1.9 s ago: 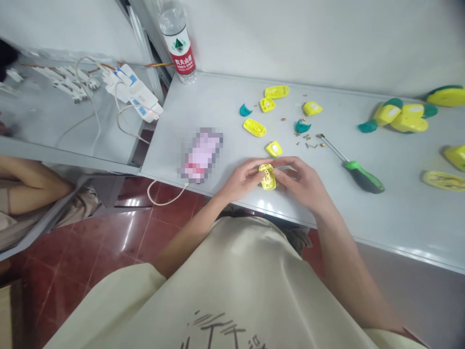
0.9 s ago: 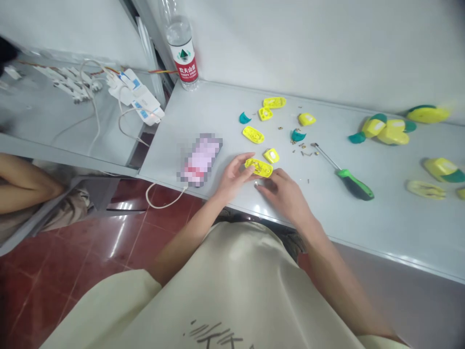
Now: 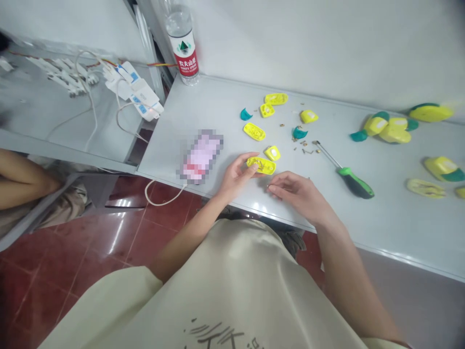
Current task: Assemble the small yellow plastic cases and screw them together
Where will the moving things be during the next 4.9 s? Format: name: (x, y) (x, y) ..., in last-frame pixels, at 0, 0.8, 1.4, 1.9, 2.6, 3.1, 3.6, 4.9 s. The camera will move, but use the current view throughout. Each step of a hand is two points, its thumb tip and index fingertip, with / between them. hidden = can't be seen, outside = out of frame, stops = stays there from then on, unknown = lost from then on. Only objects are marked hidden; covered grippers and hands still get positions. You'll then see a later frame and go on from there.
small silver metal pin: (268, 186) (276, 180) (281, 179) (281, 177) (279, 170) (278, 171) hidden hidden
left hand: (259, 164)/(259, 155) (262, 167)/(260, 158) (264, 169)/(263, 159) (265, 170)/(263, 161) (268, 172)/(264, 164) (267, 173)/(266, 162) (267, 174)/(264, 164) (264, 175)/(263, 166)
right hand: (270, 188)/(270, 187) (278, 183)/(275, 180) (280, 181)/(279, 179) (282, 177)/(281, 175) (282, 173)/(280, 170) (279, 172)/(278, 172) (271, 173)/(267, 172) (265, 173)/(270, 170)

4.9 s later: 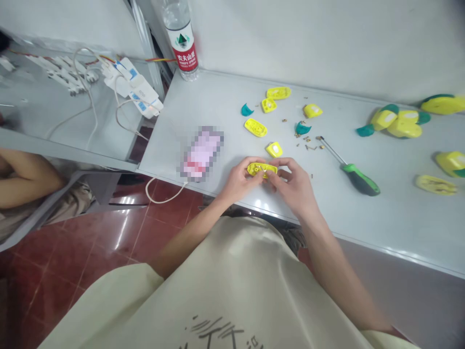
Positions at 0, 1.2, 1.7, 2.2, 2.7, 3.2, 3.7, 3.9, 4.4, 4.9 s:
short yellow cover with white label: (275, 149) (275, 149) (274, 148) (291, 148) (287, 155) (338, 164) (369, 179) (375, 178) (374, 171) (376, 169)
left hand: (265, 172)/(264, 163) (263, 170)/(262, 164) (263, 168)/(263, 162) (263, 165)/(264, 160) (263, 164)/(264, 159) (269, 181)/(275, 169) (269, 176)/(273, 161) (281, 160)/(285, 154) (296, 148)/(308, 142) (311, 145)/(315, 149)
right hand: (266, 170)/(271, 167) (317, 159)/(316, 154) (273, 155)/(275, 145) (297, 150)/(288, 147) (295, 159)/(285, 150) (343, 169)/(331, 163) (369, 182)/(347, 180) (369, 181)/(348, 180) (366, 177)/(352, 176) (370, 177)/(357, 173)

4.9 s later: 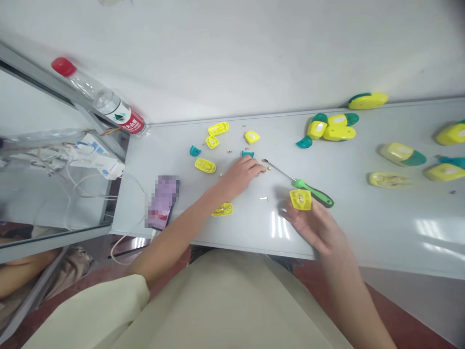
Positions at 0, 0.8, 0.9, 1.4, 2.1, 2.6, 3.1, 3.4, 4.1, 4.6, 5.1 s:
short yellow cover with white label: (300, 200) (288, 207) (276, 209) (282, 207) (280, 210) (274, 214) (235, 223) (234, 226) (234, 230) stops
tiny brass-colored spring: hidden (245, 199) (240, 199) (208, 193) hidden hidden hidden hidden hidden hidden hidden
left hand: (258, 172)/(265, 173) (243, 197)/(241, 187) (237, 198)/(235, 188) (206, 192)/(206, 187) (219, 194)/(225, 194) (217, 201)/(223, 194) (224, 217)/(224, 207) (231, 222)/(231, 211) (234, 223)/(233, 215) (234, 228)/(231, 216) (234, 228)/(230, 217)
right hand: (309, 199)/(299, 196) (293, 209)/(283, 198) (285, 211)/(276, 200) (291, 206)/(283, 204) (291, 207)/(282, 204) (284, 211)/(276, 203) (243, 223)/(238, 207) (243, 226)/(237, 210) (241, 231)/(236, 213) stops

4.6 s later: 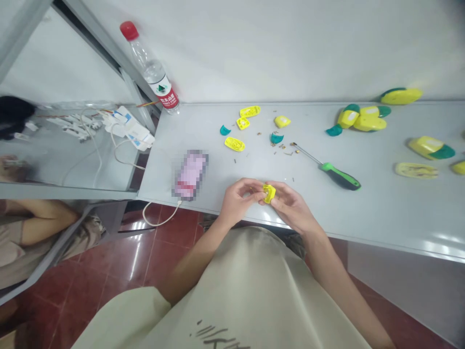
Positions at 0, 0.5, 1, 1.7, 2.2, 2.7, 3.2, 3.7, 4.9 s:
short yellow cover with white label: (269, 194) (267, 195) (267, 186) (252, 185) stops
left hand: (267, 194)/(262, 186) (266, 195)/(260, 188) (246, 193)/(244, 177) (248, 193)/(248, 178) (248, 193)/(249, 177) (250, 192)/(253, 178) (250, 192)/(254, 180) (250, 192)/(254, 181) (250, 193)/(254, 185)
right hand: (270, 200)/(267, 185) (269, 200)/(265, 185) (268, 195)/(265, 180) (255, 191)/(249, 181) (254, 191)/(248, 180) (255, 192)/(249, 181) (255, 192)/(251, 183) (255, 192)/(253, 184) (256, 194)/(255, 186)

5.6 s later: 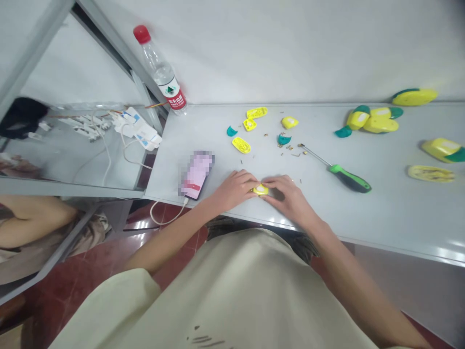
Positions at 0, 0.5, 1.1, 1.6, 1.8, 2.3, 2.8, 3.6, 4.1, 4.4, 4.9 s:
short yellow cover with white label: (261, 189) (262, 189) (262, 188) (262, 189) (261, 189) (261, 188) (261, 187) (269, 176) (272, 176) (277, 174) (313, 170)
right hand: (263, 196)/(261, 188) (263, 195)/(262, 186) (264, 196)/(262, 187) (263, 195)/(261, 187) (262, 196)/(261, 187) (262, 196)/(261, 186) (262, 194)/(260, 184) (275, 182)/(270, 175) (278, 180)/(275, 177) (283, 178)/(277, 172) (318, 176)/(311, 164)

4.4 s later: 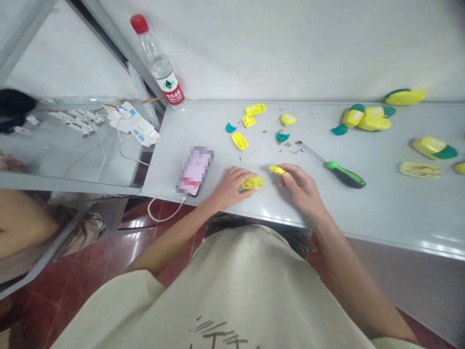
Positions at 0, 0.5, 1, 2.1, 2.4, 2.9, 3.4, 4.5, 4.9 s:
long yellow plastic case half: (251, 183) (250, 184) (246, 180) (245, 180) (245, 181) (241, 177) (241, 167) (237, 162) (238, 162)
short yellow cover with white label: (277, 171) (312, 166) (338, 171) (336, 172) (337, 173) (336, 173) (334, 171) (323, 174) (323, 173)
left hand: (254, 189)/(256, 177) (250, 189)/(253, 179) (237, 174)/(237, 164) (244, 186)/(244, 177) (244, 187)/(244, 177) (240, 182)/(241, 173) (239, 171)/(243, 164) (240, 173)/(243, 169) (244, 175)/(243, 172)
right hand: (283, 174)/(276, 169) (317, 173)/(310, 160) (343, 176)/(341, 167) (343, 177)/(338, 168) (347, 177)/(339, 171) (344, 177)/(339, 170) (341, 177)/(337, 170) (326, 178)/(330, 174) (329, 178)/(330, 174)

